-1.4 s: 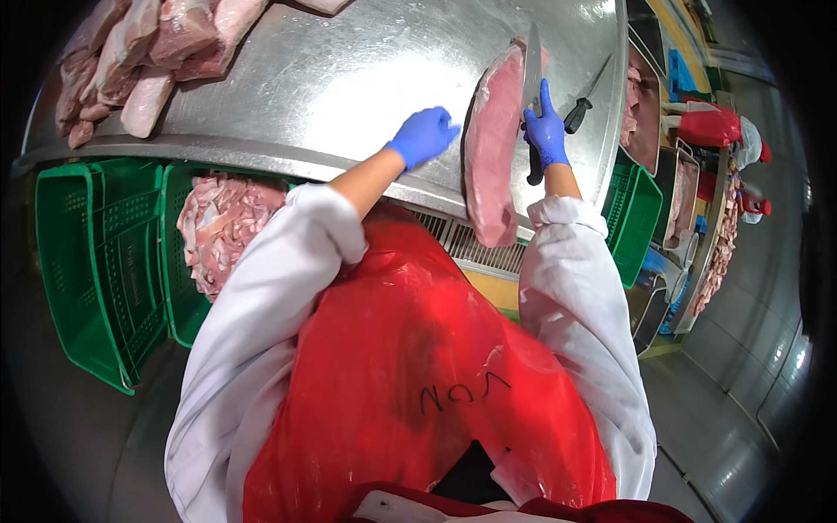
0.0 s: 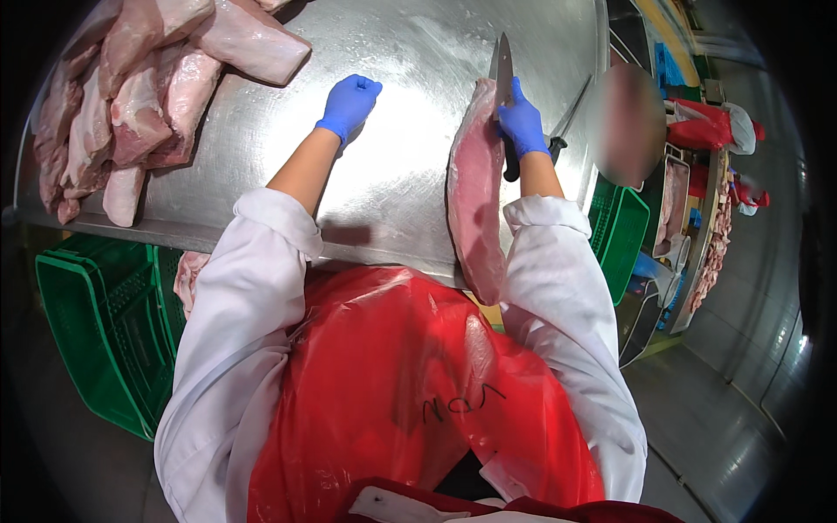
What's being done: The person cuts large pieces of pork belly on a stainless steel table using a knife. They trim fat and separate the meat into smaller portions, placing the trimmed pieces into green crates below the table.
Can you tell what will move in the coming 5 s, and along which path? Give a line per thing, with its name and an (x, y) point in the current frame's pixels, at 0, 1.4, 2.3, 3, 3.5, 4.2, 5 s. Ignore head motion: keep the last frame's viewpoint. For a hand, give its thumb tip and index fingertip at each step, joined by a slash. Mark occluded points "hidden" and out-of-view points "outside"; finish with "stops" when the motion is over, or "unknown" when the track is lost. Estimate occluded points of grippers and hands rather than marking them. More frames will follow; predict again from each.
large black-handled knife: (505, 102) (504, 131) (475, 130) (492, 189) (464, 221) (476, 212) (436, 238)
long lean pork loin: (476, 190) (462, 182) (467, 197) (478, 215) (476, 190) (420, 200) (425, 173)
lean pork trimming strip: hidden hidden hidden (483, 120) (342, 229) hidden hidden
left hand: (380, 86)/(376, 90) (446, 95)/(440, 101) (472, 86)/(462, 89) (516, 88)/(503, 91) (287, 241)/(286, 226) (361, 190)/(382, 142) (388, 175)/(376, 146)
right hand: (502, 106)/(517, 79) (497, 143)/(519, 111) (476, 134)/(477, 101) (495, 194)/(483, 157) (496, 238)/(478, 198) (466, 224)/(492, 190) (446, 273)/(451, 229)

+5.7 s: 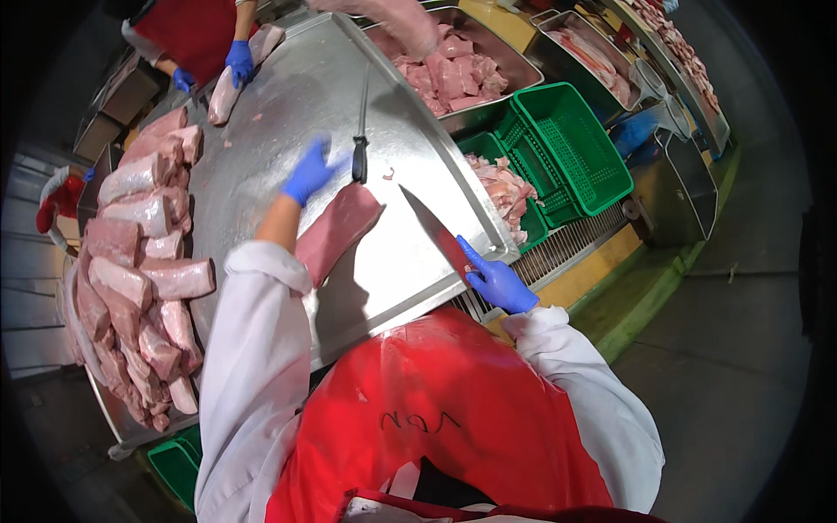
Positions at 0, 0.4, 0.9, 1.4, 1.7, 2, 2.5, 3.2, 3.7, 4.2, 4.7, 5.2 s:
large black-handled knife: (447, 245) (502, 247) (439, 216) (384, 246) (366, 260) (344, 252) (396, 241) (329, 208) (286, 198) (299, 253) (288, 241) (340, 344)
half pork loin: (399, 20) (457, 60) hidden hidden hidden hidden hidden hidden hidden hidden hidden hidden
half pork loin: (336, 233) (348, 258) (404, 10) hidden hidden hidden hidden hidden hidden hidden hidden hidden
fat-capped pork loin: (90, 303) (90, 303) (90, 303) (87, 286) (90, 291) (100, 293) (245, 302) (290, 268) (279, 265) (269, 262) (267, 255) (256, 249)
left hand: (342, 168)/(326, 143) (351, 253)/(346, 235) (267, 156)/(245, 154) (106, 281)/(90, 301) (100, 289)/(105, 292) (119, 296)/(114, 298) (253, 310)/(227, 296) (276, 221)/(262, 199) unknown
right hand: (471, 278)/(467, 239) (508, 271)/(513, 235) (450, 243)/(447, 208) (407, 283)/(398, 244) (384, 290)/(376, 253) (366, 280)/(358, 246) (412, 267)/(408, 234) (333, 223)/(334, 195) (287, 209)/(282, 182) (313, 265)/(304, 235) (292, 246)/(285, 218) (368, 355)/(343, 325)

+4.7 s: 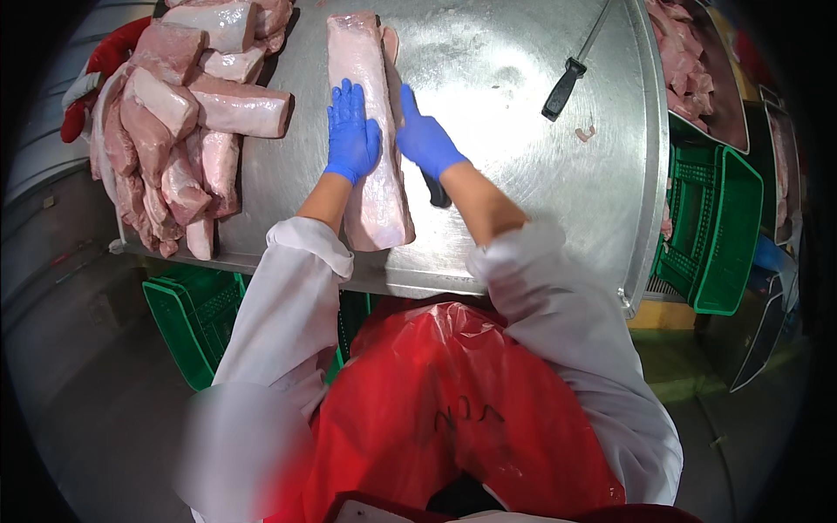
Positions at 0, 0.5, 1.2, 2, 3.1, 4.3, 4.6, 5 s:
large black-handled knife: (403, 120) (411, 290) (577, 272) (370, 250) (409, 205) (454, 230) (549, 239) (590, 255)
fat-capped pork loin: (368, 131) (352, 115) (341, 133) (335, 143) (335, 143) (335, 143) (339, 131) (362, 183)
thin pork edge trimming: (391, 50) (391, 50) (391, 50) (284, 229) hidden hidden hidden hidden
left hand: (372, 123)/(355, 86) (366, 90)/(334, 67) (376, 149)/(356, 129) (229, 250)/(228, 247) (258, 314)/(249, 303) (332, 212)/(296, 192) (351, 122)/(338, 106) (321, 192)/(315, 171)
right hand: (406, 129)/(411, 89) (436, 317)/(427, 272) (572, 307)/(596, 260) (381, 249)/(355, 215) (433, 228)/(404, 181) (462, 248)/(442, 205) (553, 275)/(563, 222) (584, 288)/(606, 243)

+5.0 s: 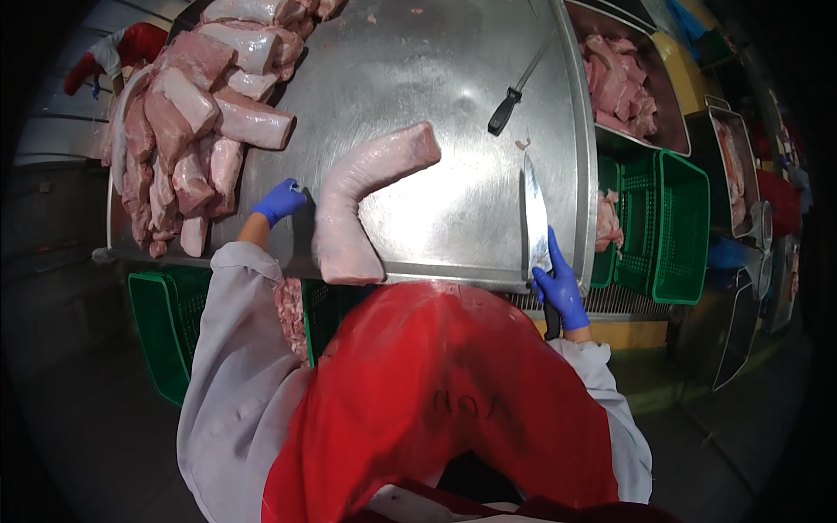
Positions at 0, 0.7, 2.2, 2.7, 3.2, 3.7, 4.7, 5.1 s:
large black-handled knife: (538, 242) (536, 236) (428, 165) (419, 188) (404, 192) (376, 192) (349, 223) (341, 238)
long pork fat strip: hidden hidden hidden hidden (395, 126) (374, 139) (350, 147) (336, 160)
left hand: (312, 194)/(307, 179) (420, 173)/(413, 145) (417, 158)/(413, 156) (388, 140)/(382, 138) (392, 122)/(386, 121) (383, 99)/(381, 107) (396, 85)/(387, 87) (381, 78)/(372, 85)
right hand: (535, 271)/(550, 230) (530, 245)/(543, 202) (428, 180)/(426, 142) (420, 198)/(411, 159) (405, 204)/(404, 166) (371, 200)/(375, 158) (345, 223)/(348, 191) (327, 230)/(328, 202)

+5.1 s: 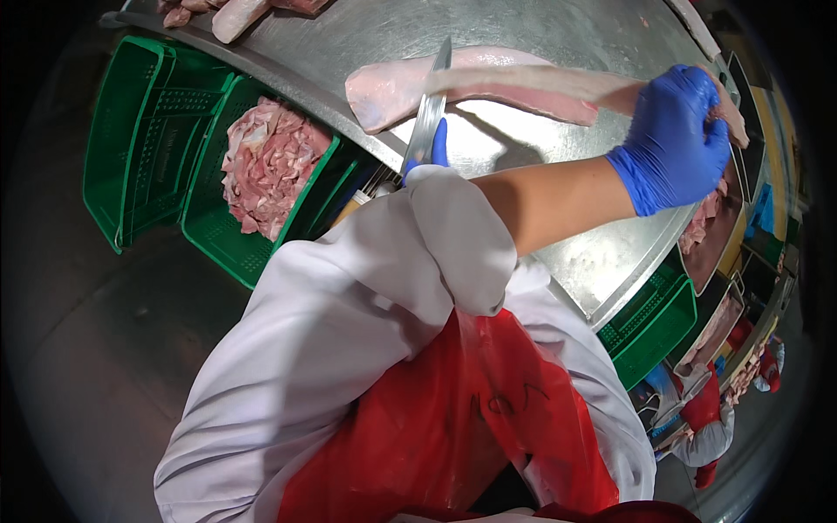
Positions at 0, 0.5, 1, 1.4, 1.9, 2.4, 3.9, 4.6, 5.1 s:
large black-handled knife: (425, 131) (388, 100) (361, 78) (324, 66) (560, 259) (523, 165) (590, 188) (729, 345) (658, 255)
fat-capped pork loin: (468, 81) (468, 68) (466, 70) (472, 59) (472, 59) (472, 59) (472, 59) (474, 58) (466, 49)
long pork fat strip: (575, 84) (559, 77) (594, 76) (585, 167) (580, 194) (599, 208) (607, 220) (679, 289) (652, 304)
small pork scrap: hidden hidden hidden hidden hidden (521, 199) (401, 103) hidden hidden
left hand: (716, 118)/(706, 110) (757, 162)/(747, 148) unknown
right hand: (416, 111)/(441, 84) (378, 123)/(407, 88) (347, 95)/(381, 61) (331, 111)/(341, 46) (562, 297)/(576, 252) (526, 195)/(527, 162) (580, 199)/(606, 173) (717, 343)/(736, 345) (644, 259)/(672, 258)

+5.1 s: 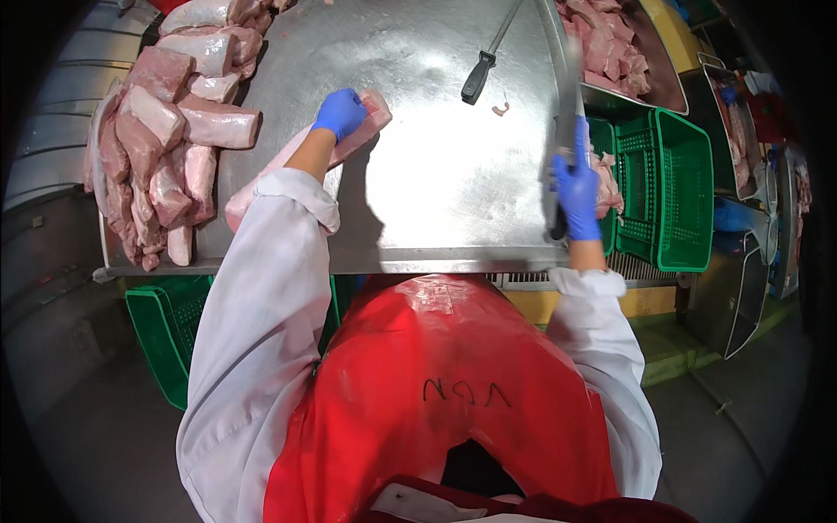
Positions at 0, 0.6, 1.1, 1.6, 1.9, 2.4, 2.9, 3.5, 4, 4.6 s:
large black-handled knife: (566, 137) (391, 98) (380, 124) (363, 155) (352, 139) (328, 182) (344, 118) (322, 196) (310, 149) (271, 183)
fat-capped pork loin: (303, 154) (304, 156) (323, 154) (319, 149) (313, 147) (299, 161) (311, 158) (293, 171) (284, 169) (261, 181)
narrow pork fat strip: hidden hidden hidden hidden (356, 89) (323, 109) (308, 127) (306, 133) (304, 140) (268, 152)
left hand: (359, 105)/(357, 102) (359, 107)/(362, 103) (356, 106)/(359, 100) (349, 89)/(353, 81) (356, 78)/(360, 71) (338, 68)/(340, 70) (295, 130)/(304, 108) (353, 110)/(354, 95) (358, 111)/(358, 103) (327, 94)/(308, 86)
right hand: (557, 155)/(582, 124) (396, 114)/(393, 76) (390, 142)/(382, 104) (364, 168)/(368, 127) (343, 138)/(360, 105) (331, 195)/(339, 154) (343, 128)/(350, 88) (318, 202)/(326, 165) (306, 172)/(313, 142) (267, 198)/(274, 190)

